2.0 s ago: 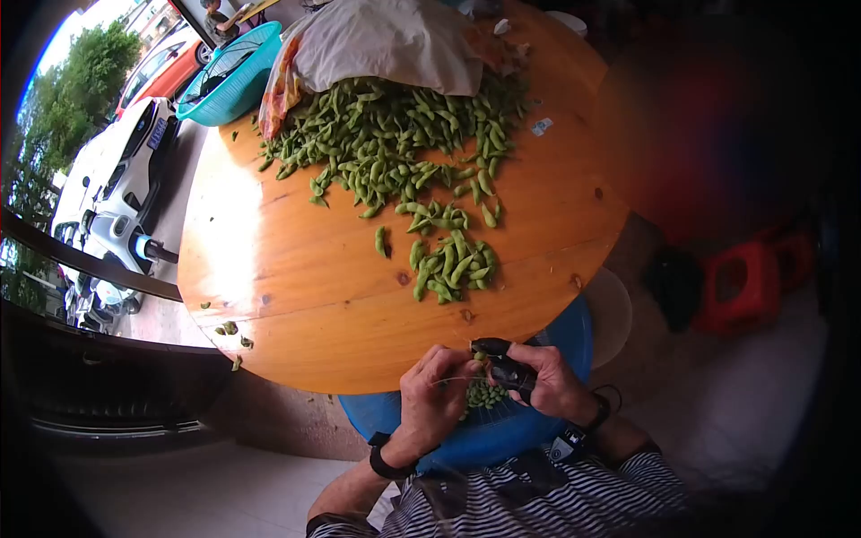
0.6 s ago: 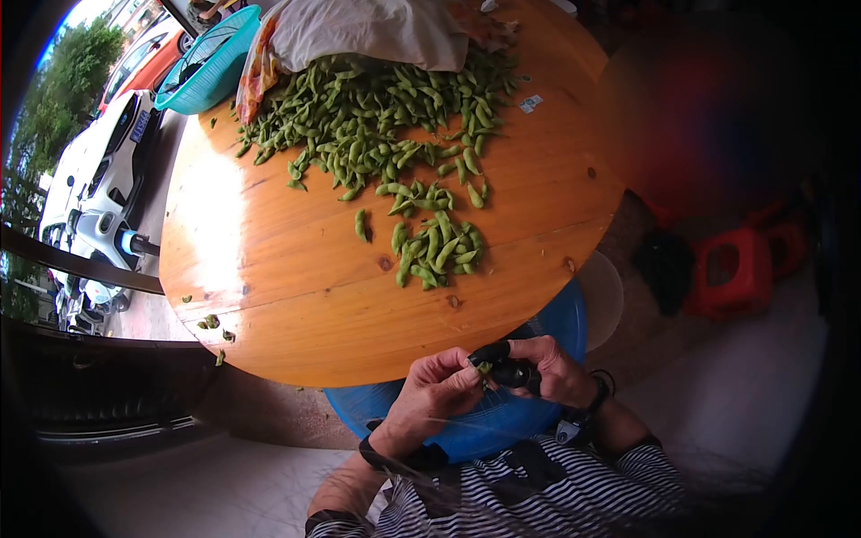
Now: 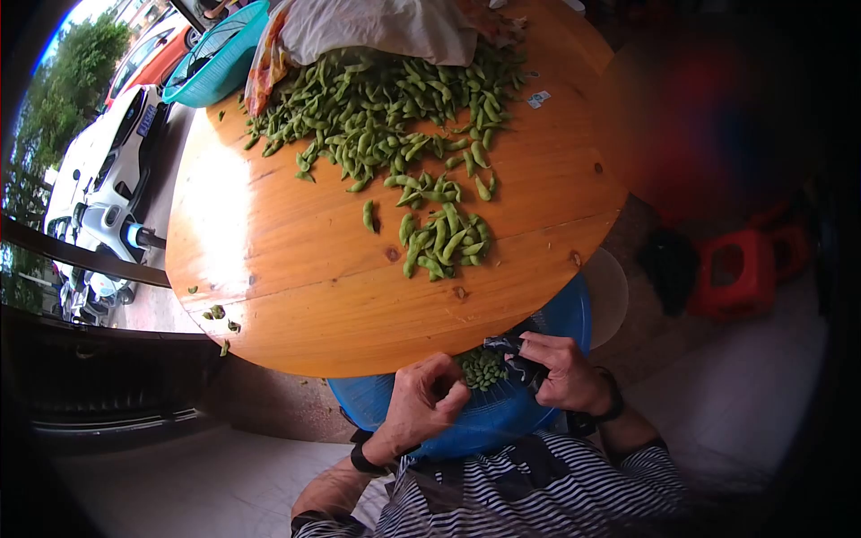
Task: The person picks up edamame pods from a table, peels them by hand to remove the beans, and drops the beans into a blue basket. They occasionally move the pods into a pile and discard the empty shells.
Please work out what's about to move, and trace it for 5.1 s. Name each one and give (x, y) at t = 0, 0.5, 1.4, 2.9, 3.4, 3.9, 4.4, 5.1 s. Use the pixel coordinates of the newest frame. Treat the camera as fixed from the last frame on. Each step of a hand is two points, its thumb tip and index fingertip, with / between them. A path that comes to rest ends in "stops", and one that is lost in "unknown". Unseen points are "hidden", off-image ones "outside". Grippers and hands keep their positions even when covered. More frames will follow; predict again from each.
green edamame pod: (410, 264) (409, 263) (469, 331) hidden hidden hidden hidden hidden
left hand: (460, 389)/(454, 387) (417, 287)/(412, 273) (454, 344)/(454, 340) (491, 358)/(493, 351) (466, 305)/(467, 297) (472, 392)/(479, 386) (491, 356)/(482, 354) (471, 419)/(465, 419)
right hand: (532, 378)/(506, 355) (619, 295)/(617, 267) (505, 356)/(469, 346) (513, 356)/(501, 334) (659, 283)/(659, 280) (603, 322)/(606, 318) (603, 340)/(600, 331) (609, 329)/(609, 324)

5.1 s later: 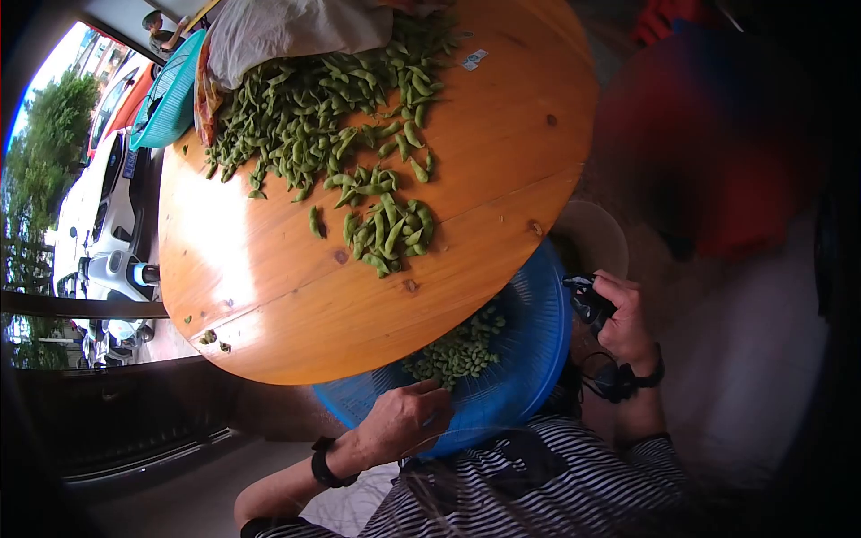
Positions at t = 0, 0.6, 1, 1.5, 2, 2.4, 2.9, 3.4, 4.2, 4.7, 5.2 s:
green edamame pod: hidden hidden (344, 252) (396, 310) (406, 324) (415, 339) (424, 338) (426, 347) (455, 327) hidden hidden
left hand: (445, 415)/(438, 415) (294, 415)/(289, 398) (357, 282)/(361, 263) (385, 318)/(396, 315) (400, 333)/(395, 328) (398, 334)/(413, 343) (432, 349)/(417, 335) (415, 346)/(429, 361) (444, 384)/(462, 382) (351, 269)/(364, 246) (394, 329)/(391, 322)
right hand: (590, 303)/(589, 298) (572, 285)/(559, 269) (549, 301)/(524, 273) (460, 331)/(410, 299) (447, 346)/(422, 349) (452, 346)/(423, 340) (455, 355)/(426, 337) (473, 361)/(439, 344) (490, 352)/(470, 316) (623, 271)/(609, 251) (457, 331)/(428, 331)

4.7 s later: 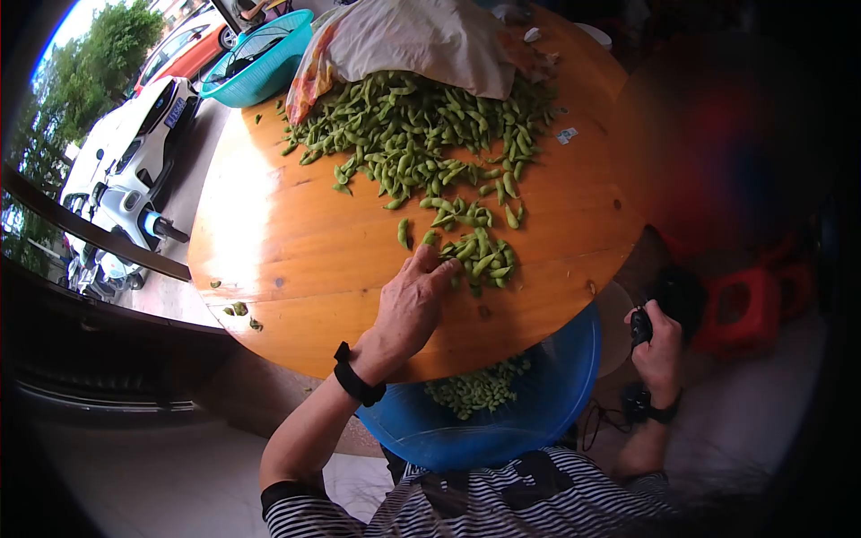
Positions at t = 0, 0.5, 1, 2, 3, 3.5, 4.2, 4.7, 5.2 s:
green edamame pod: hidden (488, 325) (497, 340) hidden (495, 359) (506, 362) (559, 352) (582, 316) (599, 286)
small bunch of edamame pods: (483, 258) (483, 258) (483, 258) (483, 258) (483, 258) (483, 258) (483, 258) (487, 254) (460, 311)
left hand: (437, 284)/(456, 267) (482, 342)/(478, 336) (485, 348)/(484, 346) (520, 381)/(504, 368) (500, 364)/(515, 346) (501, 364)/(515, 348) (514, 392)/(530, 371) (491, 270)/(494, 221) (455, 339)/(482, 312)
right hand: (648, 331)/(641, 314) (527, 353)/(505, 349) (539, 353)/(498, 352) (543, 395)/(518, 381) (517, 388)/(512, 355) (539, 380)/(519, 354) (583, 373)/(569, 355) (659, 319)/(656, 309) (644, 321)/(635, 301)

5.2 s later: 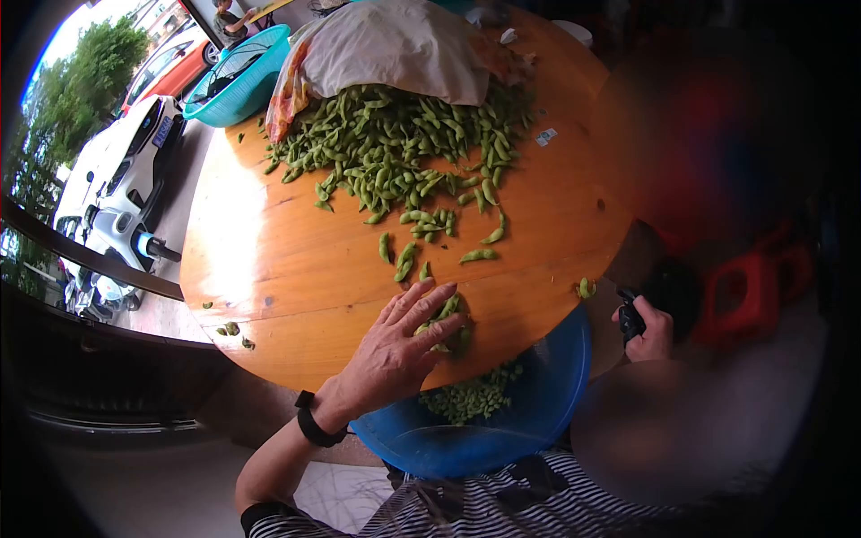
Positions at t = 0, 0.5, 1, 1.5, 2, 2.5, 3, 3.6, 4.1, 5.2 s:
green edamame pod: hidden hidden (491, 360) (501, 369) (501, 362) (501, 362) (503, 394) hidden hidden (524, 380)
left hand: (438, 351)/(463, 324) (524, 405)/(534, 389) (481, 368)/(480, 361) (499, 382)/(498, 373) (490, 373)/(498, 358) (489, 376)/(493, 355) (491, 384)/(509, 360) (506, 387)/(501, 379) (518, 400)/(501, 388) (510, 387)/(521, 373)
right hand: (633, 321)/(624, 301) (596, 304)/(584, 273) (545, 348)/(535, 313) (537, 364)/(505, 371) (537, 373)/(520, 385) (560, 373)/(504, 378) (536, 371)/(500, 388) (541, 404)/(523, 388) (544, 408)/(523, 396) (549, 388)/(535, 375)

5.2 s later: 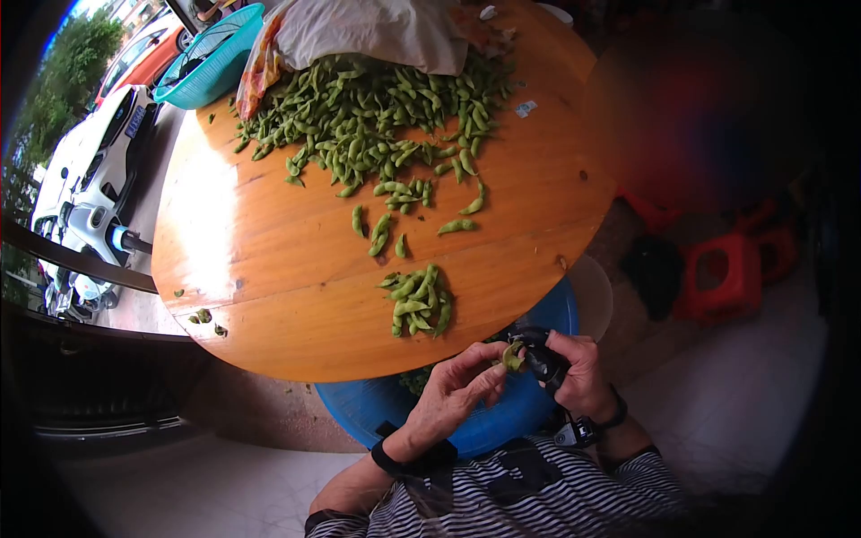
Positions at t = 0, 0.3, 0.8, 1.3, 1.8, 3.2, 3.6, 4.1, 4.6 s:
green edamame pod: (511, 356) (509, 349) (502, 339) (503, 344) (499, 356) (502, 361) (516, 363) hidden hidden
left hand: (498, 364)/(508, 349) (499, 367)/(507, 355) (496, 359)/(488, 358) (498, 362)/(487, 360) (513, 367)/(503, 355) (490, 374)/(498, 326) (512, 378)/(515, 335) (445, 331)/(437, 319) (463, 353)/(463, 346)
right hand: (539, 364)/(523, 351) (534, 352)/(516, 339) (534, 358)/(517, 374) (538, 364)/(510, 369) (519, 377)/(504, 368) (535, 377)/(519, 357) (535, 373)/(527, 356) (643, 312)/(641, 293) (517, 366)/(498, 368)

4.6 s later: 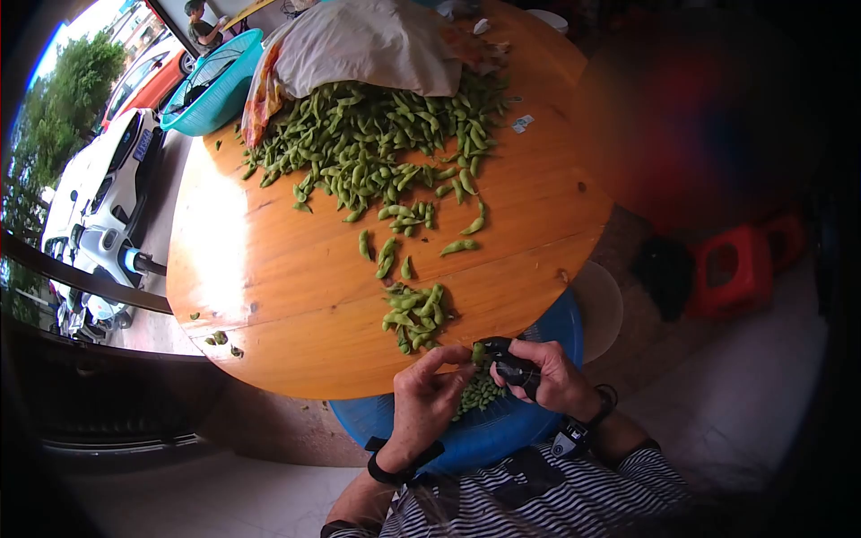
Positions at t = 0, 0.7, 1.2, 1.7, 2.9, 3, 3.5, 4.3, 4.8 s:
green edamame pod: (479, 354) (488, 381) (483, 365) (488, 364) (484, 364) (483, 368) (491, 369) (486, 366) (606, 306)
left hand: (468, 368)/(467, 361) (478, 387)/(478, 384) (490, 368)/(483, 358) (473, 362)/(490, 353) (472, 364)/(489, 361) (472, 364)/(490, 363) (482, 371)/(492, 367) (481, 374)/(493, 363) (449, 382)/(458, 363)
right hand: (520, 379)/(501, 381) (560, 351)/(495, 386) (508, 387)/(496, 368) (533, 387)/(505, 365) (514, 366)/(506, 344) (513, 371)/(505, 355) (519, 370)/(506, 358) (524, 369)/(506, 351) (642, 310)/(643, 294)

